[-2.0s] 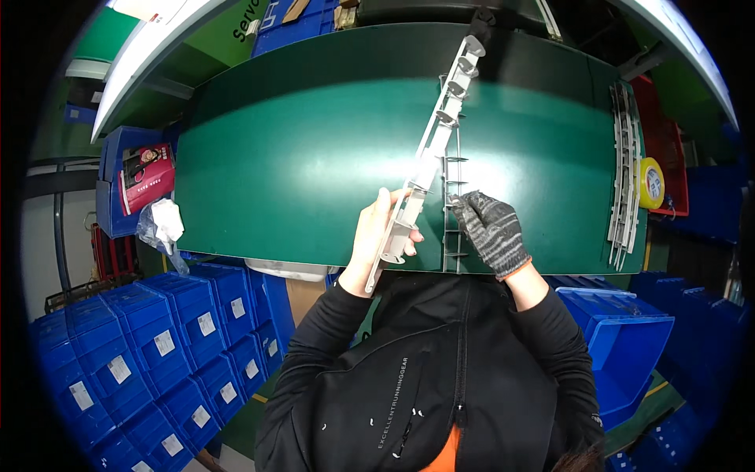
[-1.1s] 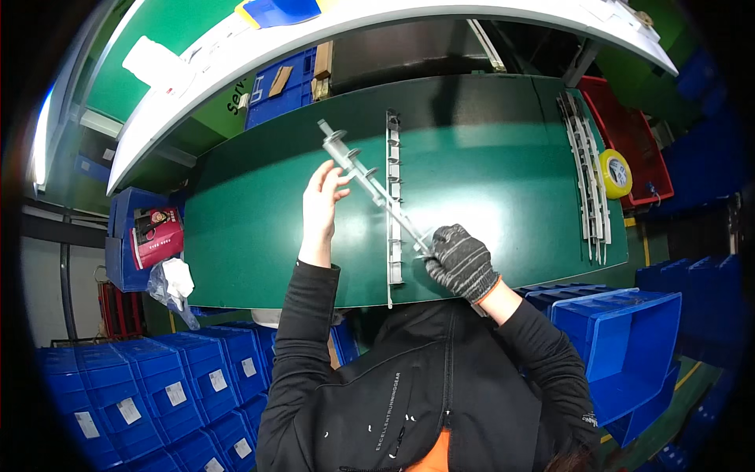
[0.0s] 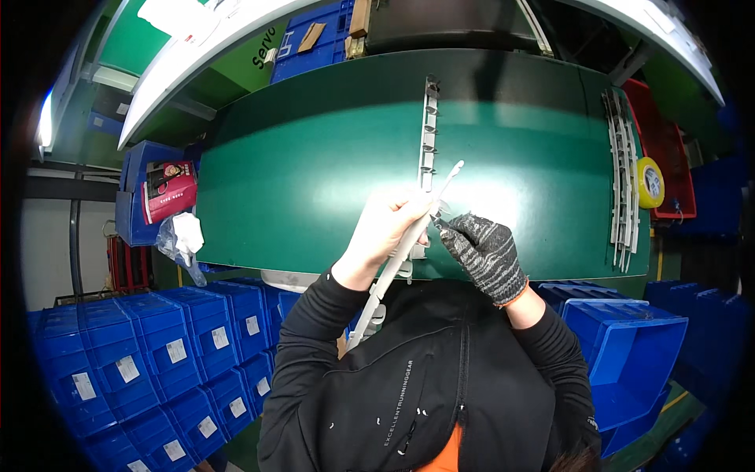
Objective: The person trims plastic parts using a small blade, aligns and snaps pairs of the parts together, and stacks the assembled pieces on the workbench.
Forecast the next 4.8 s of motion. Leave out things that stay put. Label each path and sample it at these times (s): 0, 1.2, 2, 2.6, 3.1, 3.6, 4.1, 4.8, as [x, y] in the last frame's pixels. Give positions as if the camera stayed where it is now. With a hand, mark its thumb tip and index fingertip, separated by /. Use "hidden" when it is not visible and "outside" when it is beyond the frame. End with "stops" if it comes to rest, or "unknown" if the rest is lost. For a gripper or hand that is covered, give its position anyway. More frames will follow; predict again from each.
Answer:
gray ribbed plastic rail: [395, 260] [270, 186] [452, 226] [423, 225] [422, 227] [434, 225] [426, 231] [503, 172]
small trimming blade: [439, 222] [485, 200] [518, 158] [454, 221] [490, 200] [471, 192] [500, 190] [480, 216]
left hand: [429, 200]/[435, 210] [118, 248]/[136, 266] [453, 202]/[474, 226] [432, 193]/[447, 206] [423, 189]/[448, 213] [444, 208]/[436, 224] [436, 209]/[432, 222] [410, 237]/[408, 250]
right hand: [446, 238]/[444, 228] [465, 212]/[459, 211] [479, 178]/[478, 171] [459, 235]/[467, 232] [492, 216]/[493, 215] [481, 205]/[475, 203] [494, 214]/[485, 221] [590, 161]/[583, 151]

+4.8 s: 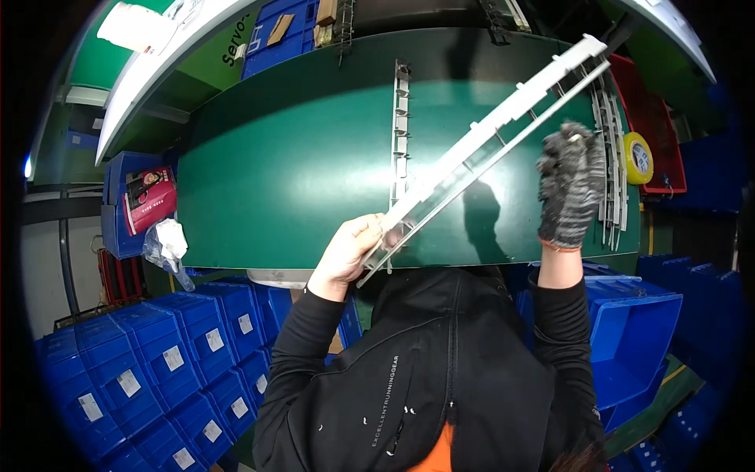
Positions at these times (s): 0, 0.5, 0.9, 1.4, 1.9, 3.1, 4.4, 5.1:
gray ribbed plastic rail: [400, 151] [400, 151] [400, 151] [400, 151] [400, 151] [405, 205] [461, 174] [465, 151]
gray ribbed plastic rail: [478, 153] [462, 144] [468, 148] [461, 141] [432, 149] [267, 228] [442, 178] [449, 159]
small trimming blade: [455, 202] [442, 221] [446, 219] [444, 201] [462, 178] hidden [495, 195] hidden
left hand: [383, 228]/[382, 241] [396, 202]/[401, 226] [404, 198]/[405, 226] [417, 205]/[429, 219] [431, 216]/[427, 219] [335, 302]/[314, 290] [438, 210]/[445, 193] [456, 215]/[455, 196]
right hand: [572, 139]/[564, 128] [453, 232]/[447, 229] [463, 228]/[457, 223] [458, 216]/[461, 214] [455, 194]/[455, 192] [454, 232]/[449, 221] [478, 208]/[472, 198] [469, 204]/[479, 185]

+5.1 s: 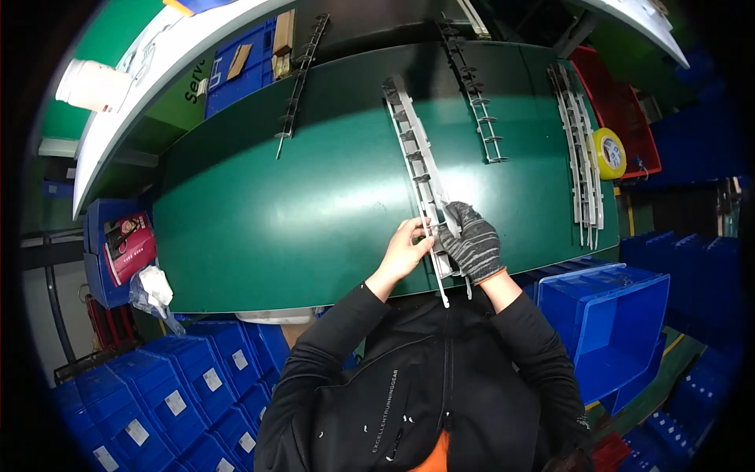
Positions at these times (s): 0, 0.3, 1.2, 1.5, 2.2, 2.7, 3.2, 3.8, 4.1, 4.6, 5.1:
gray ribbed plastic rail: [432, 179] [416, 176] [524, 146] [524, 141] [527, 158] [554, 151] [558, 149] [566, 155] stops
gray ribbed plastic rail: [418, 183] [406, 178] [517, 147] [518, 142] [520, 159] [548, 151] [553, 150] [562, 156] stops
gray ribbed plastic rail: [300, 83] [300, 83] [300, 83] [300, 83] [300, 83] [300, 83] [300, 83] [300, 83] [300, 83] [300, 83] [350, 181]
gray ribbed plastic rail: [472, 88] [472, 88] [472, 88] [472, 88] [472, 88] [472, 88] [472, 88] [472, 88] [417, 74] [322, 97] [378, 155]
small trimming blade: hidden hidden [549, 296] [546, 295] [538, 293] [608, 207] [590, 207] [563, 206] [547, 206] [470, 227] [437, 248]
left hand: [430, 238]/[428, 219] [410, 192]/[398, 186] [526, 148]/[511, 140] [524, 139]/[510, 132] [527, 152]/[514, 146] [558, 150]/[538, 139] [571, 160]/[544, 145] [526, 141]/[517, 115] [415, 123]/[419, 95] [326, 137]/[309, 118] [348, 214]/[331, 198]
right hand: [442, 227]/[451, 206] [424, 241]/[435, 214] [548, 304]/[548, 304] [563, 213]/[559, 204] [536, 300]/[535, 298] [605, 212]/[604, 212] [587, 178]/[590, 173] [601, 189]/[605, 186] [548, 214]/[546, 214] [469, 238]/[473, 235] [435, 252]/[433, 259]

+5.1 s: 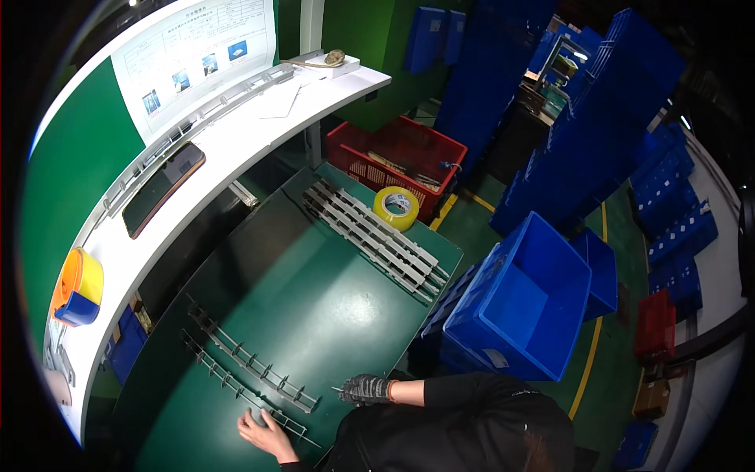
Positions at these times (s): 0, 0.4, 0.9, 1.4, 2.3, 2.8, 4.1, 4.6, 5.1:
gray ribbed plastic rail: [245, 393] [242, 396] [281, 436] [273, 461] [282, 469] [285, 466] [297, 461] [287, 435] [286, 436]
small trimming blade: [339, 389] [351, 385] [284, 351] [281, 388] [307, 399] [303, 403] [304, 388] [308, 391] [313, 394]
left hand: [265, 413]/[246, 410] [256, 395]/[247, 393] [332, 462]/[322, 440] [293, 451]/[294, 437] [306, 449]/[309, 435] [306, 447]/[309, 431] [315, 436]/[330, 423] [308, 451]/[310, 434] [313, 448]/[316, 431]
right hand: [339, 394]/[344, 398] [354, 390]/[353, 398] [281, 373]/[286, 379] [293, 396]/[289, 393] [317, 402]/[317, 400] [314, 403]/[316, 400] [302, 397]/[295, 404] [315, 372]/[315, 377] [319, 394]/[318, 394]

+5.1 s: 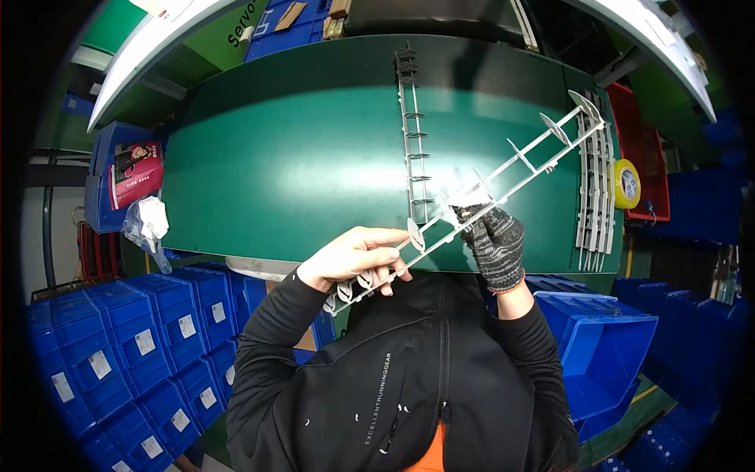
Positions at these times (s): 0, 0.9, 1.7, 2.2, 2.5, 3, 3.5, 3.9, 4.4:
gray ribbed plastic rail: [448, 218] [425, 210] [436, 153] [445, 153] [431, 163] [441, 160] [381, 157] [351, 158] [380, 169]
small trimming blade: [462, 214] [432, 229] [436, 205] [426, 219] [472, 191] [458, 145] [396, 230] hidden hidden
left hand: [394, 252]/[412, 242] [413, 247]/[409, 238] [394, 217]/[404, 221] [398, 216]/[402, 223] [389, 218]/[390, 226] [404, 224]/[411, 204] [354, 195]/[384, 198] [336, 202]/[356, 202] [352, 185]/[354, 175]
right hand: [469, 220]/[465, 220] [448, 236]/[447, 234] [447, 217]/[441, 212] [435, 226]/[431, 235] [473, 204]/[462, 215] [443, 160]/[437, 169] [411, 229]/[410, 228] [413, 190]/[426, 177] [447, 221]/[450, 204]

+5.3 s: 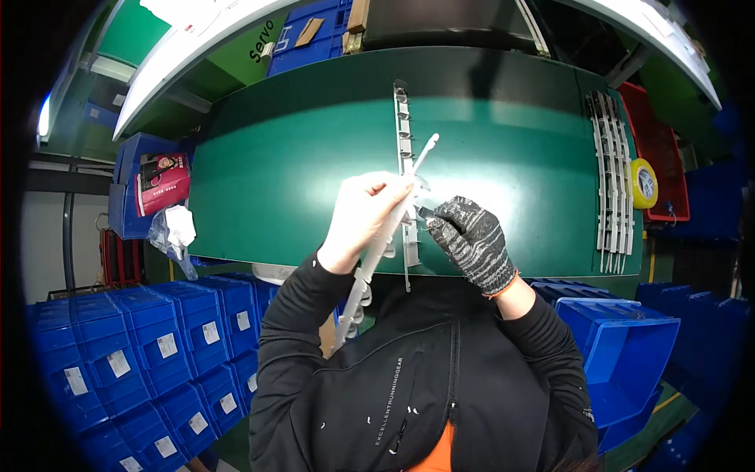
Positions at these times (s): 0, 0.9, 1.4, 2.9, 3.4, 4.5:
gray ribbed plastic rail: [380, 242] [390, 259] [381, 260] [381, 253] [398, 253] [393, 257]
small trimming blade: [426, 214] [489, 198] [493, 199] [421, 225] [427, 235] [443, 221]
left hand: [408, 183]/[412, 191] [429, 199]/[435, 211] [424, 198]/[425, 204] [410, 192]/[410, 207] [419, 198]/[423, 215] [424, 202]/[427, 213]
right hand: [431, 227]/[432, 218] [480, 208]/[487, 206] [462, 211]/[456, 216] [426, 230]/[427, 220] [427, 241]/[426, 221] [454, 217]/[446, 228]

